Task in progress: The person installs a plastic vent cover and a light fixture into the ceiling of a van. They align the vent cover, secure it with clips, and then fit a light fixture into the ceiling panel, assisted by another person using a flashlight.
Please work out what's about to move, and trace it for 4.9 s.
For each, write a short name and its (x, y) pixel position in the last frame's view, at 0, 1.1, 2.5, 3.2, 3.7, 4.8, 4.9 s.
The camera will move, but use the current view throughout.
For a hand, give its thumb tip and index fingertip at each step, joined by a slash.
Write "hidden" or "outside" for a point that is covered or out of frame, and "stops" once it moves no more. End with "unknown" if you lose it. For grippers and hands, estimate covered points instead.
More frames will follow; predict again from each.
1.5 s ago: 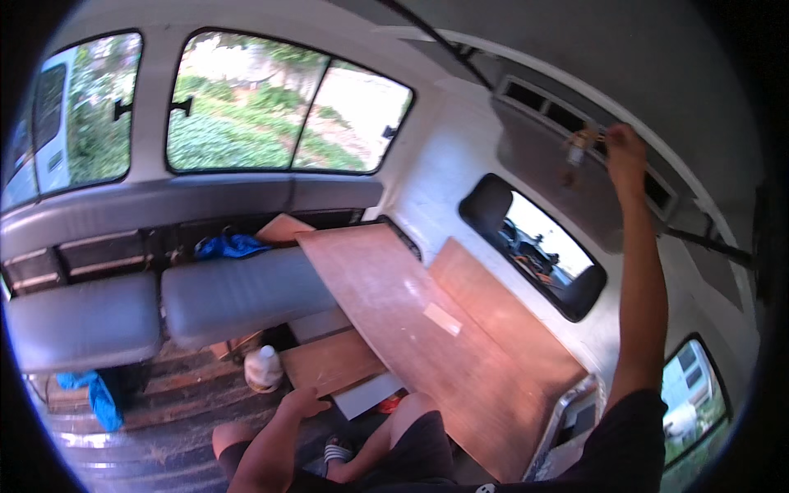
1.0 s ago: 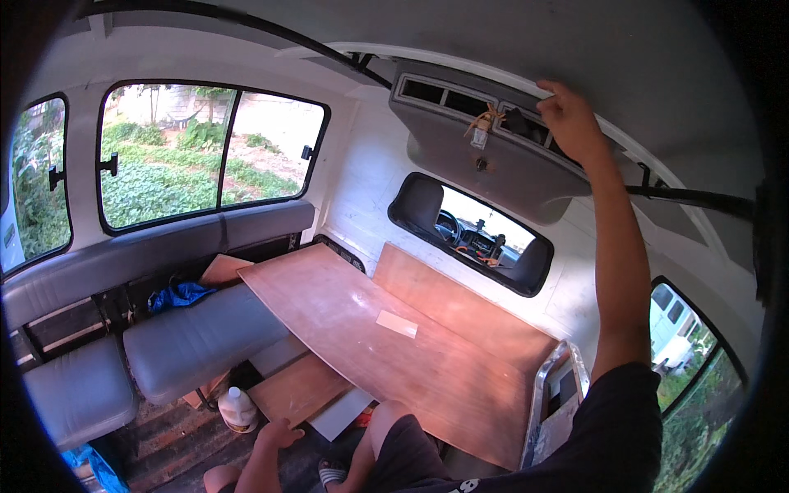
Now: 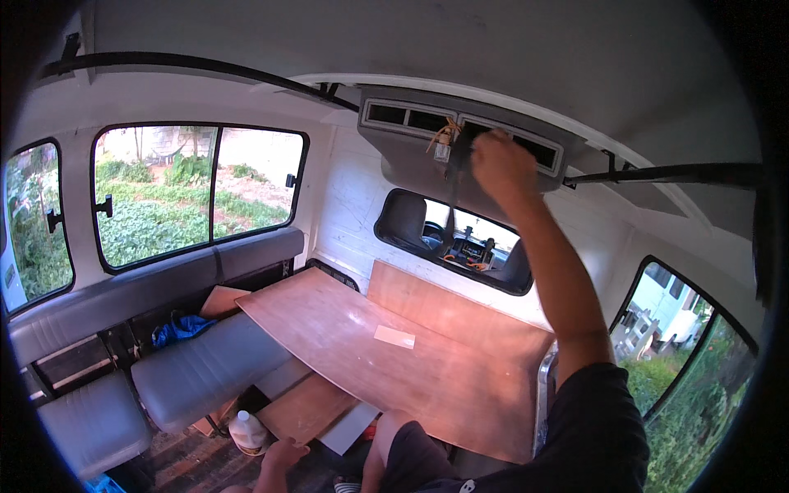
black fabric strap: (452, 187) (465, 202) (472, 201) (444, 196) (452, 202) stops
left hand: (308, 450)/(292, 445) (311, 448)/(295, 439) (316, 450)/(298, 442) (311, 447)/(295, 440) (307, 461)/(292, 454) (405, 136)/(395, 111) (409, 139)/(398, 113)
right hand: (478, 154)/(480, 147) (487, 148)/(488, 144) (489, 135)/(486, 125) (479, 151)/(481, 136) (533, 186)/(539, 157) (531, 168)/(550, 166) (532, 168)/(547, 164)

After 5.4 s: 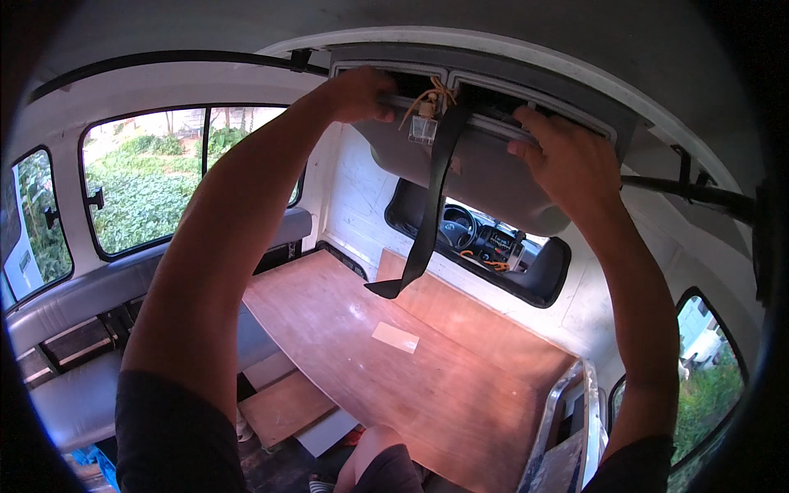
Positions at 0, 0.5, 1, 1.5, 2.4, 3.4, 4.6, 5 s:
small air freshener bottle with cord: (424, 123) (423, 124) (411, 86) (450, 104) (362, 95) (386, 389) (410, 403) (410, 403)
left hand: (388, 121)/(389, 97) (429, 111)/(418, 109) (393, 95)/(386, 89) (439, 105)/(438, 91) (357, 91)/(355, 76) (378, 369)/(369, 369) (482, 154)/(493, 125) (477, 146)/(482, 125)
right hand: (515, 148)/(521, 111) (472, 111)/(489, 104) (492, 203)/(512, 205) (488, 126)/(502, 127) (451, 97)/(448, 88) (395, 383)/(382, 388) (525, 150)/(552, 153) (523, 148)/(552, 149)

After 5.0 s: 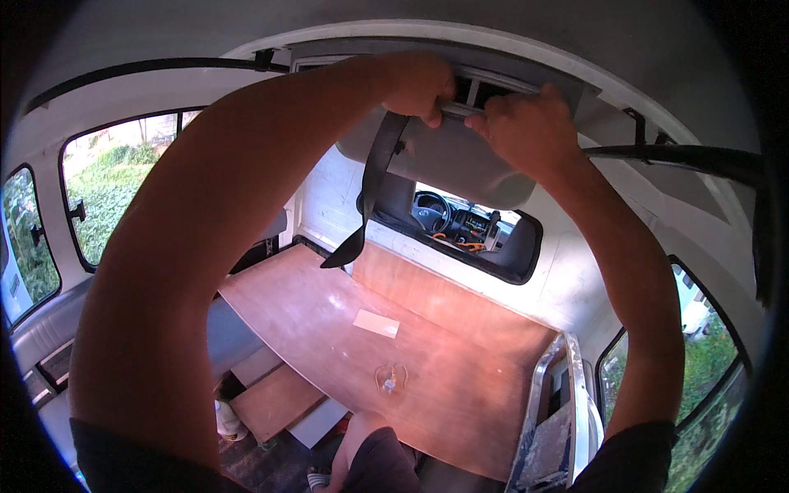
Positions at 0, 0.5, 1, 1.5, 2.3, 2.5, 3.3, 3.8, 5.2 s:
gray plastic vent cover: (475, 94) (472, 94) (473, 94) (475, 92) (472, 92) (481, 100) (475, 79) (473, 82) (490, 103)
left hand: (431, 127)/(436, 108) (431, 123)/(431, 103) (465, 130)/(453, 114) (466, 129)/(455, 109) (463, 126)/(456, 105) (469, 107)/(461, 85) (566, 90)/(534, 102) (558, 89)/(531, 104) (436, 68)/(435, 49)
right hand: (476, 126)/(505, 125) (469, 127)/(501, 126) (506, 137)/(516, 126) (505, 126)/(515, 119) (507, 138)/(506, 113) (557, 115)/(564, 92) (519, 86)/(531, 88) (552, 84)/(531, 82) (523, 78)/(521, 69)

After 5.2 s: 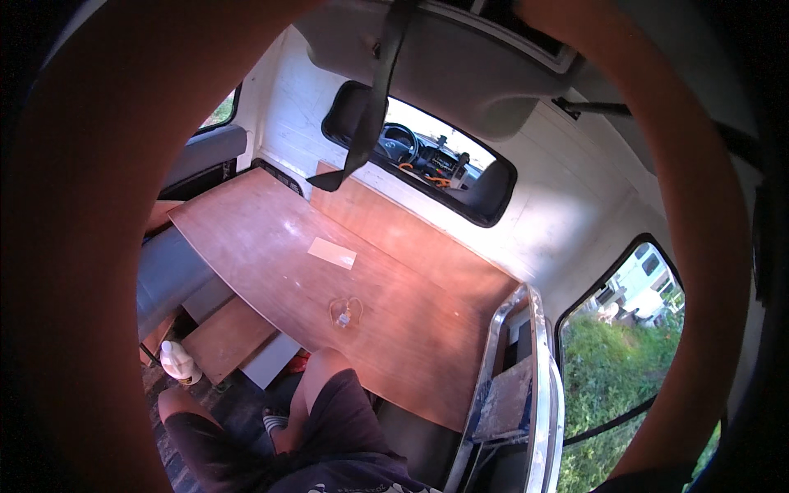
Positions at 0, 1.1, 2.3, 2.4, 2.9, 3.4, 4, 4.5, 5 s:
gray plastic vent cover: (496, 22) (485, 2) (413, 297) (396, 302) (383, 354) stops
left hand: outside outside (259, 329)/(246, 311) (255, 363)/(246, 350) (251, 332)/(247, 324) (314, 4)/outside outside (325, 4)/outside outside
right hand: (538, 8)/(535, 0) (463, 25)/(498, 36) (390, 309)/(400, 300) (384, 325)/(392, 316) (376, 325)/(385, 328) outside outside outside outside

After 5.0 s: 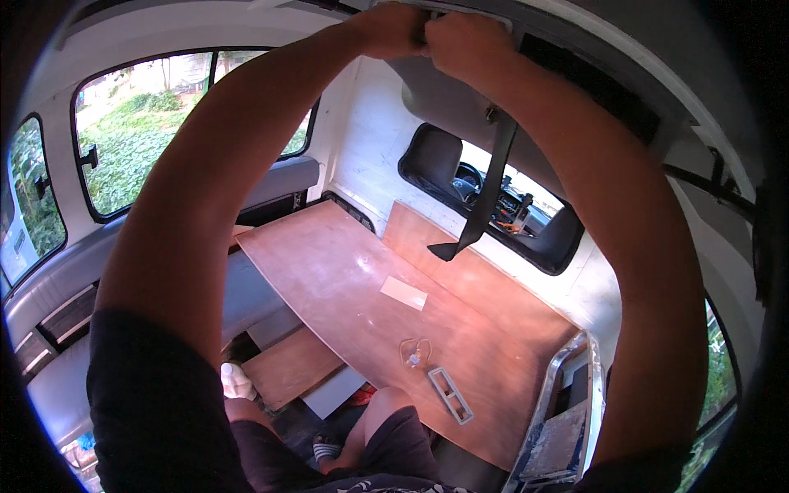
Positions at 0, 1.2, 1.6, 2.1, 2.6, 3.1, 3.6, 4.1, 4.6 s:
left hand: (421, 44)/(423, 26) (465, 70)/(462, 47) (477, 77)/(476, 47) outside/(476, 8) outside/(466, 1) (403, 13)/outside (407, 3)/outside (387, 7)/outside (378, 7)/(371, 6)
right hand: (439, 51)/(444, 47) (508, 63)/(506, 51) (507, 44)/(504, 23) (529, 34)/(533, 24) (520, 24)/(522, 19) (481, 16)/(484, 11) (439, 18)/(446, 7) (461, 12)/(465, 8) (443, 15)/(447, 8)

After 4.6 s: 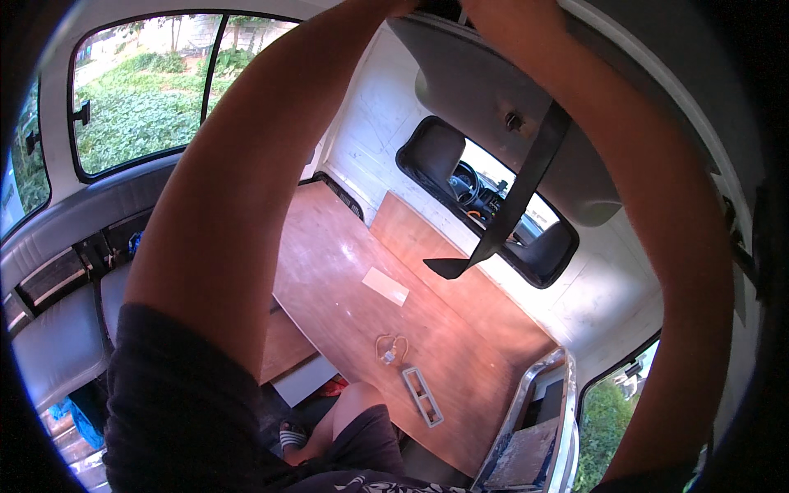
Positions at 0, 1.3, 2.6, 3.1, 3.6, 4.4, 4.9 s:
left hand: outside (404, 24)/(413, 9) (397, 8)/outside (380, 15)/outside (463, 52)/(473, 29) (476, 52)/(477, 43) (466, 61)/(481, 39)
right hand: (478, 8)/(483, 2) (459, 40)/(478, 42) (401, 11)/(406, 13) (396, 19)/(397, 16) (498, 66)/(507, 54) (496, 58)/(513, 43) (491, 63)/(510, 37)

